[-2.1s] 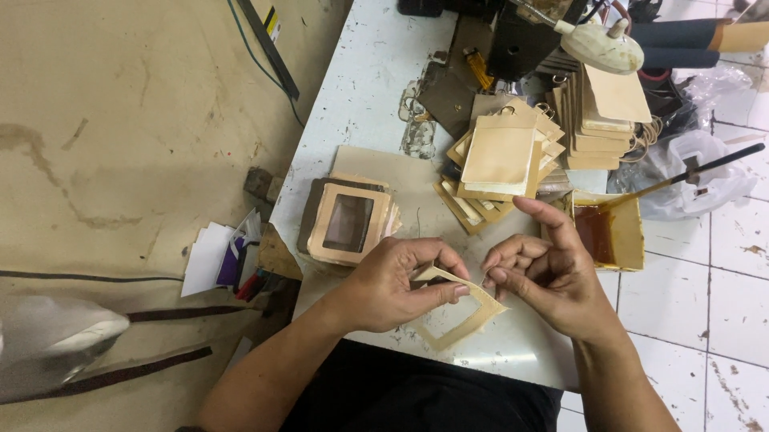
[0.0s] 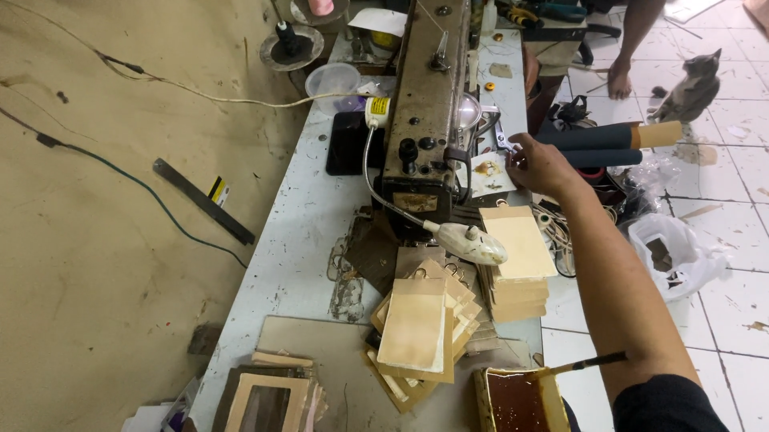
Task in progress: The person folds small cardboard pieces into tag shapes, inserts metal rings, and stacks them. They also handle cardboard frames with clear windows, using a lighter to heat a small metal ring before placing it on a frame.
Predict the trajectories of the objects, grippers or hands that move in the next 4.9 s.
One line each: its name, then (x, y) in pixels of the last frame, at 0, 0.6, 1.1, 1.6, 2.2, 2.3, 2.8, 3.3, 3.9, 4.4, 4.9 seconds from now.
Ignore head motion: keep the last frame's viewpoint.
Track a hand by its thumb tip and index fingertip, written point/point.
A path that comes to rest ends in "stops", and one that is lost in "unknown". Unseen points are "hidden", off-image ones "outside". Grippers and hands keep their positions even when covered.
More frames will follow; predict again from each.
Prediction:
red-handled scissors: (505, 146) (504, 152) (595, 189) outside outside outside outside outside (557, 124) (522, 118) (508, 139)
right hand: (509, 173)/(508, 144) (509, 176)/(512, 139) (590, 208)/(599, 170) outside outside outside outside outside (556, 149)/(576, 114) (532, 135)/(537, 104) (596, 186)/(588, 166)

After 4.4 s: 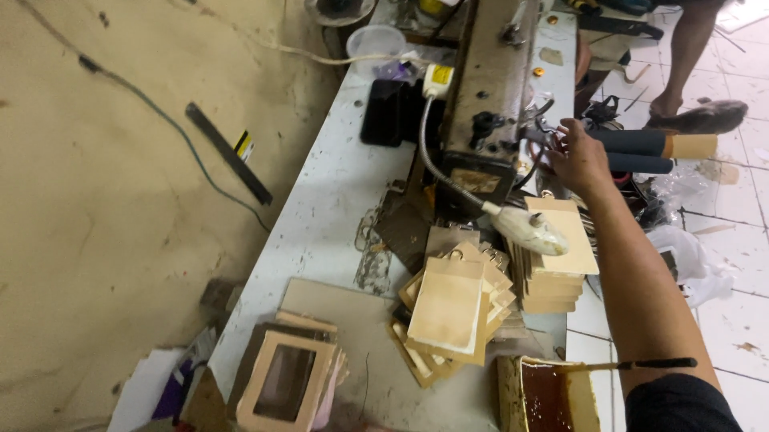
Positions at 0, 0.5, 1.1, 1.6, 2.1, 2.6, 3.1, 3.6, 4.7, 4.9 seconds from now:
red-handled scissors: (544, 136) (533, 178) hidden hidden hidden hidden hidden hidden hidden hidden
orange lighter: (422, 221) (422, 221) hidden hidden outside outside outside outside outside outside
right hand: (552, 157)/(562, 124) (623, 249)/(618, 225) (436, 212)/(441, 199) (409, 206)/(418, 194) outside/(434, 412) outside outside outside outside outside

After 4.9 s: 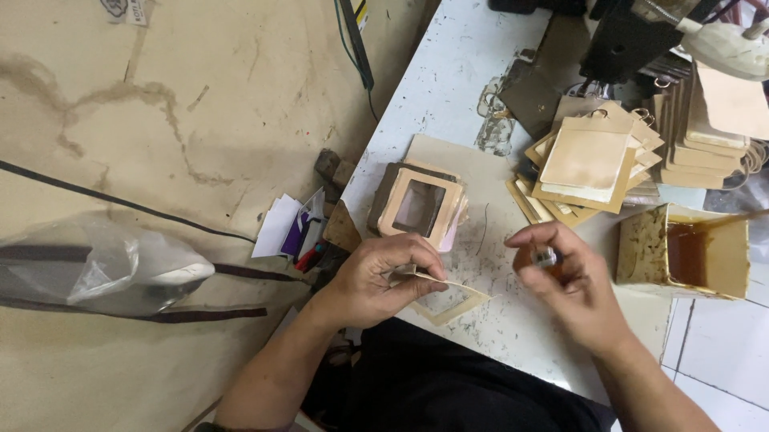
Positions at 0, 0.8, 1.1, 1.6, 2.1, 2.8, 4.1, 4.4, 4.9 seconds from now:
tan cardboard frame with clear window: (447, 298) (456, 309) (466, 284) (476, 313) (477, 315) (479, 315) (483, 344) (486, 326) (484, 334)
orange lighter: (548, 262) (525, 248) (510, 149) (540, 266) (503, 301) (507, 300) (515, 283) (503, 272) (507, 270)
left hand: (445, 290)/(440, 283) (453, 293)/(450, 281) (452, 289)/(448, 285) (451, 312)/(457, 313) (457, 308)/(467, 315) (460, 308)/(469, 311) (501, 313)/(501, 300) (498, 288)/(495, 264) (497, 288)/(496, 271)
right hand: (524, 270)/(507, 254) (538, 228)/(495, 233) (515, 150)/(508, 130) (544, 255)/(503, 273) (503, 278)/(505, 313) (512, 277)/(504, 308) (520, 254)/(495, 285) (518, 248)/(498, 278) (518, 251)/(483, 276)

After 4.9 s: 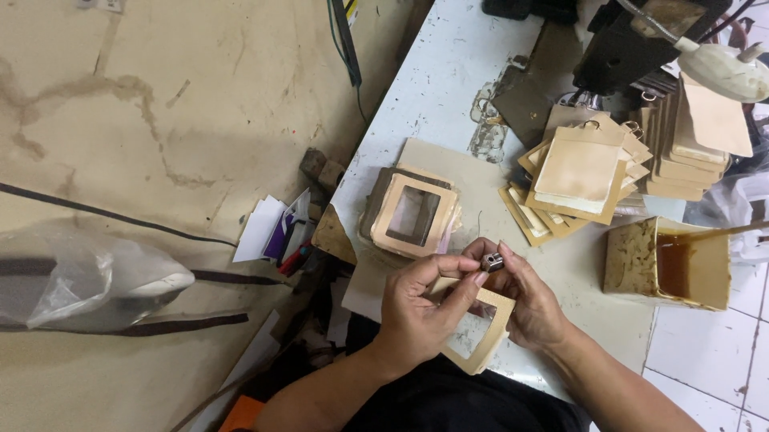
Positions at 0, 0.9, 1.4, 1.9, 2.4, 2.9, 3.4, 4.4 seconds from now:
tan cardboard frame with clear window: (469, 326) (471, 325) (471, 324) (462, 298) (459, 311) (460, 312) (439, 318) (441, 323)
orange lighter: (490, 264) (491, 268) (491, 267) (500, 270) (488, 289) (474, 294) (510, 252) (508, 249)
left hand: (483, 282)/(482, 265) (483, 284)/(483, 275) (483, 282)/(485, 273) (450, 286)/(455, 267) (448, 292)/(452, 295) (450, 294)/(457, 297) (439, 288)/(449, 281) (445, 294)/(448, 289)
right hand: (501, 245)/(468, 270) (503, 249)/(466, 270) (504, 249)/(463, 268) (505, 244)/(473, 263) (489, 273)/(468, 287) (483, 274)/(455, 285) (530, 233)/(479, 226) (527, 241)/(479, 216)

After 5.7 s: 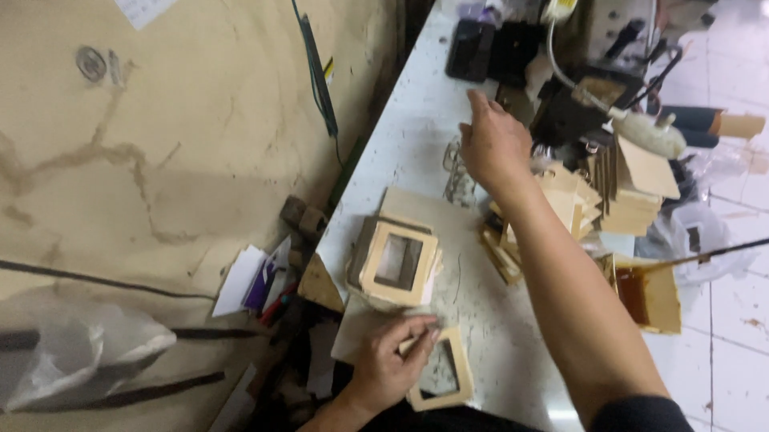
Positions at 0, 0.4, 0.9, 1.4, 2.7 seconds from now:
tan cardboard frame with clear window: (437, 370) (499, 368) (474, 358) (480, 363) (479, 362)
left hand: (434, 336)/(439, 320) (483, 352)/(486, 319) (478, 331)/(480, 327) (484, 342)/(479, 314) (489, 358)/(480, 325)
right hand: (469, 131)/(470, 98) (484, 386)/(513, 327) (631, 379)/(698, 328) (611, 360)/(622, 301) (527, 347)/(509, 330)

